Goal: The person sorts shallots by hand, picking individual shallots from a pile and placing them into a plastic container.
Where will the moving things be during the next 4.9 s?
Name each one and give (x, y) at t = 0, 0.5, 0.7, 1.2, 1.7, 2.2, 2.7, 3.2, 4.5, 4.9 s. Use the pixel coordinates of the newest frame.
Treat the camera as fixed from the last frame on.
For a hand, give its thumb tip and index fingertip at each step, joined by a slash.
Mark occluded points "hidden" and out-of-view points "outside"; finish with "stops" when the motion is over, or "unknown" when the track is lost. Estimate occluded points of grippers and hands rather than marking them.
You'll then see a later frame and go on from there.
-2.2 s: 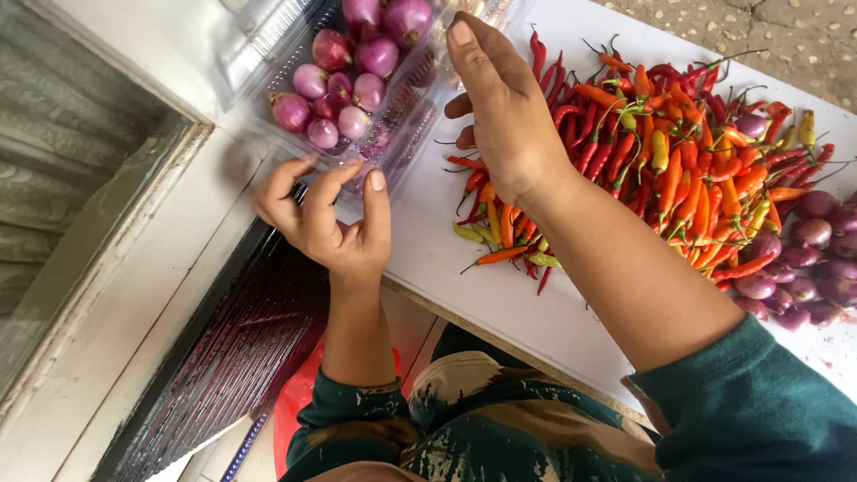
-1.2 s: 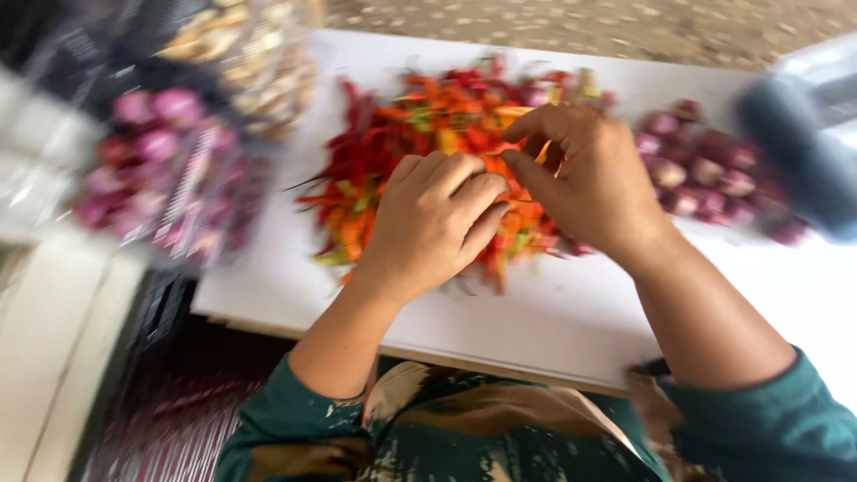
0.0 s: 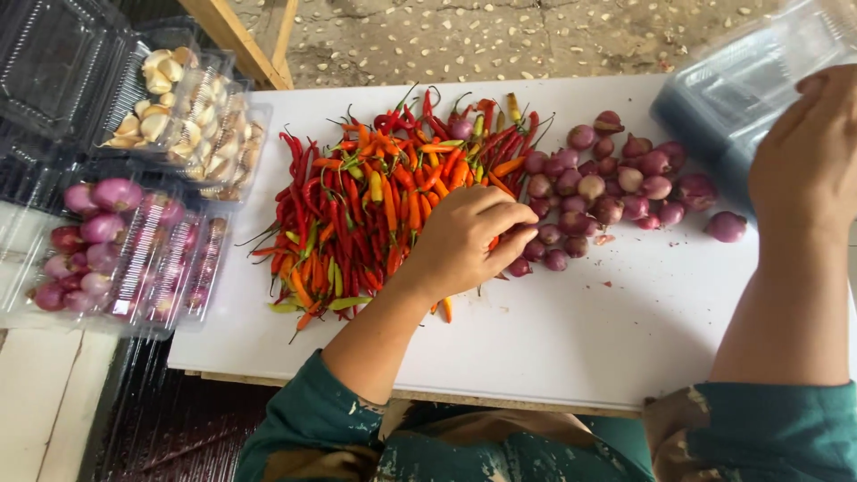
clear plastic clamshell container: (783, 78) (801, 82) (807, 90) (824, 93) (813, 96) (816, 97) (820, 99) (848, 98) (507, 188) (561, 233)
left hand: (534, 227)/(531, 222) (533, 222)/(532, 215) (532, 225)/(531, 216) (534, 226)/(534, 224) (532, 228)/(532, 226) (533, 228)/(532, 225) (532, 230)/(530, 225) (531, 230)/(530, 225) (488, 230)/(481, 123) (481, 229)/(486, 119)
right hand: (823, 79)/(808, 90) outside/(844, 64) (775, 102)/(785, 85) (798, 102)/(806, 85) (789, 104)/(811, 76) (831, 103)/(821, 59) (753, 132)/(822, 65) (813, 109)/outside (512, 321)/(509, 278) (662, 193)/(653, 128)

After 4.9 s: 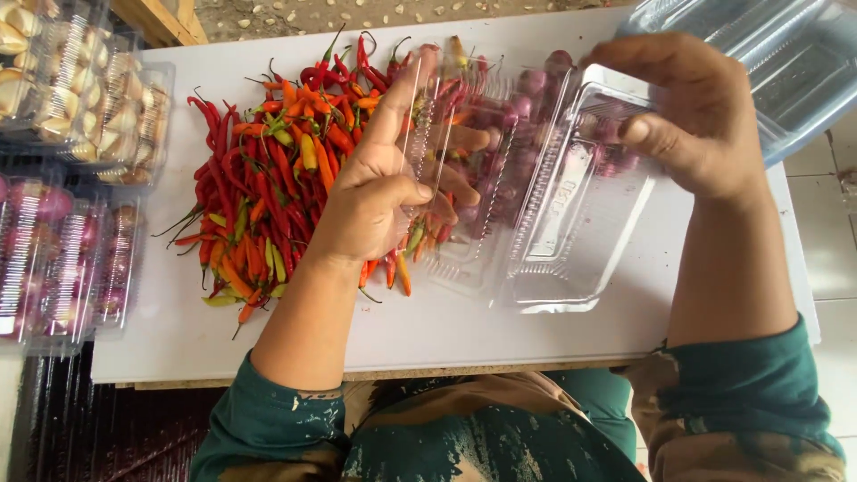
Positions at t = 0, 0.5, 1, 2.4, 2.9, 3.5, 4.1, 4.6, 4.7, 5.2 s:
clear plastic clamshell container: (516, 187) (525, 273) (507, 292) (521, 298) stops
small reddish-purple shallot: hidden hidden hidden hidden hidden (546, 178) (510, 172) (475, 166) (478, 173) (528, 151)
left hand: (428, 192)/(422, 60) (442, 213)/(472, 166) (461, 240)/(480, 229) (491, 206)/(493, 199) (494, 210)/(499, 206) (498, 201)/(507, 181) (505, 205)/(511, 173) (497, 184)/(485, 147) (498, 186)/(488, 149) (500, 180)/(490, 155)
right hand: (622, 134)/(609, 61) (569, 212)/(548, 195) (547, 232)/(519, 180) (593, 104)/(585, 89) (541, 164)/(540, 147) (514, 188)/(530, 163) (482, 204)/(500, 185) (516, 150)/(512, 166) (493, 183)/(497, 161) (510, 169)/(520, 141)

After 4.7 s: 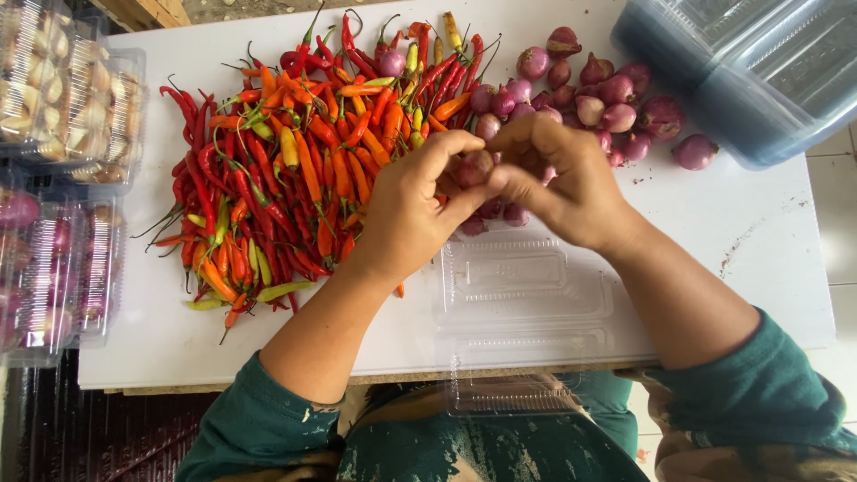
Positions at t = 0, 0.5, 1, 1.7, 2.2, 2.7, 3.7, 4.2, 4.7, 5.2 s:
small reddish-purple shallot: (473, 169) (527, 144) (508, 183) (474, 284) (467, 273) (460, 263) stops
purple shallot with dry root tip: (446, 165) (446, 165) (446, 165) (446, 165) (446, 165) (446, 165) hidden hidden (483, 173) (485, 180)
left hand: (494, 185)/(482, 145) (496, 180)/(484, 153) (489, 189)/(504, 163) (470, 225)/(471, 228) (453, 226)/(457, 236) (456, 232)/(455, 236) (456, 176)/(459, 166) (479, 173)/(471, 148) (498, 190)/(492, 151) (505, 194)/(497, 153)
right hand: (489, 181)/(493, 156) (507, 165)/(519, 134) (482, 204)/(495, 174) (465, 297)/(473, 268) (482, 276)/(481, 268) (464, 260)/(484, 262) (468, 216)/(465, 187) (480, 197)/(484, 163) (494, 186)/(480, 157) (509, 160)/(497, 159)

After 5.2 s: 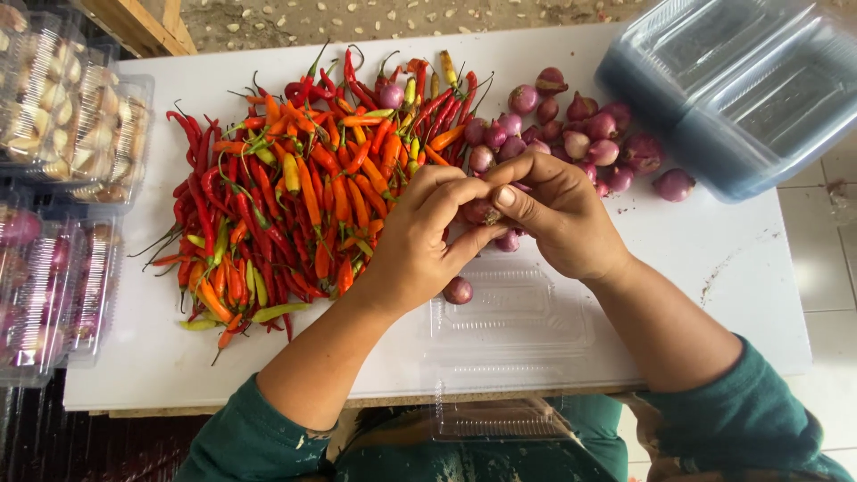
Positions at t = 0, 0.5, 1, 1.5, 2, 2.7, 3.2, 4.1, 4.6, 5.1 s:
purple shallot with dry root tip: (479, 210) (475, 207) (477, 207) (478, 204) (477, 207) (476, 200) (467, 195) (475, 196) (469, 189) (477, 194)
left hand: (499, 224)/(491, 186) (494, 215)/(484, 182) (494, 215)/(486, 183) (494, 213)/(488, 179) (496, 216)/(491, 184) (490, 212)/(484, 181) (480, 205)/(473, 176) (484, 202)/(484, 176) (481, 194)/(470, 170) (492, 202)/(482, 170)
right hand: (502, 193)/(490, 190) (505, 187)/(500, 177) (503, 204)/(497, 181) (498, 212)/(499, 182) (490, 208)/(496, 188) (501, 184)/(496, 182) (505, 183)/(506, 175) (496, 192)/(496, 179) (499, 187)/(496, 176) (494, 199)/(496, 180)

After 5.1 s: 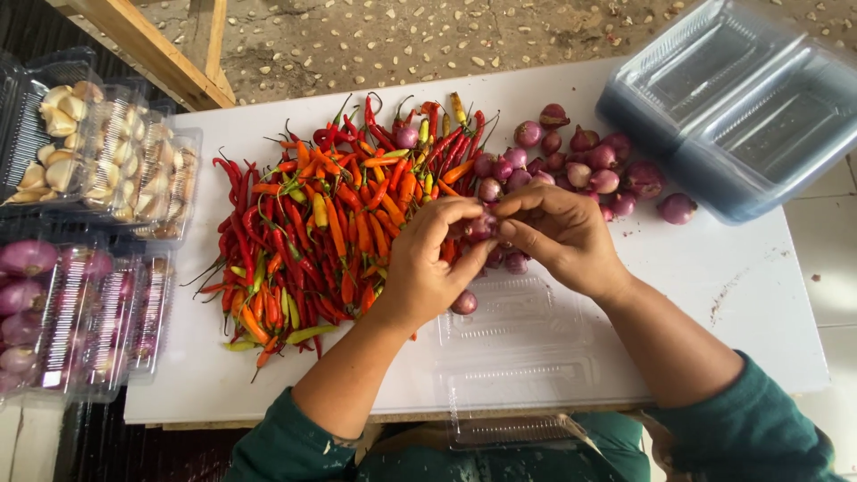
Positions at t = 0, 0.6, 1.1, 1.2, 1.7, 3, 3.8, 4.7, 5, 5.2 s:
purple shallot with dry root tip: (479, 228) (475, 230) (470, 229) (472, 229) (470, 231) (490, 224) (496, 233) (497, 235) (491, 226) (488, 227)
left hand: (493, 235)/(482, 208) (490, 240)/(478, 217) (485, 237)/(473, 219) (486, 238)/(471, 221) (480, 235)/(472, 226) (489, 241)/(481, 222) (482, 238)/(480, 231) (467, 234)/(468, 227) (502, 247)/(486, 206) (496, 242)/(489, 205)
right hand: (496, 232)/(497, 214) (492, 232)/(498, 213) (491, 234)/(492, 219) (492, 232)/(494, 220) (496, 232)/(494, 224) (507, 217)/(490, 196) (506, 216)/(490, 209) (510, 214)/(492, 215) (513, 211)/(499, 200) (499, 235)/(495, 204)

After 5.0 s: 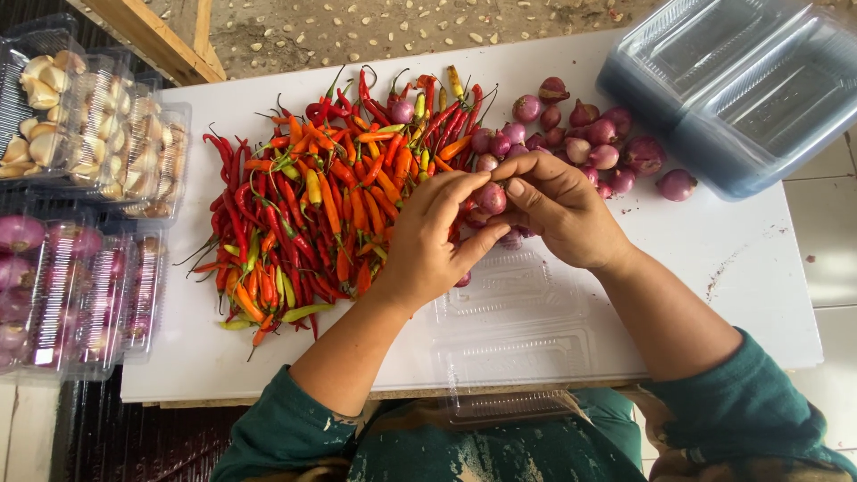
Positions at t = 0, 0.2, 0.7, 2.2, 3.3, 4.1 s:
purple shallot with dry root tip: (490, 198) (487, 199) (492, 205) (474, 212) (495, 198) (489, 208)
left hand: (501, 218)/(485, 175) (494, 214)/(488, 175) (500, 216)/(496, 179) (470, 218)/(477, 200) (477, 206)/(482, 191) (469, 205)/(471, 207)
right hand: (512, 184)/(497, 173) (498, 208)/(493, 176) (512, 184)/(506, 185) (491, 209)/(482, 189) (512, 184)/(493, 174) (503, 197)/(491, 183)

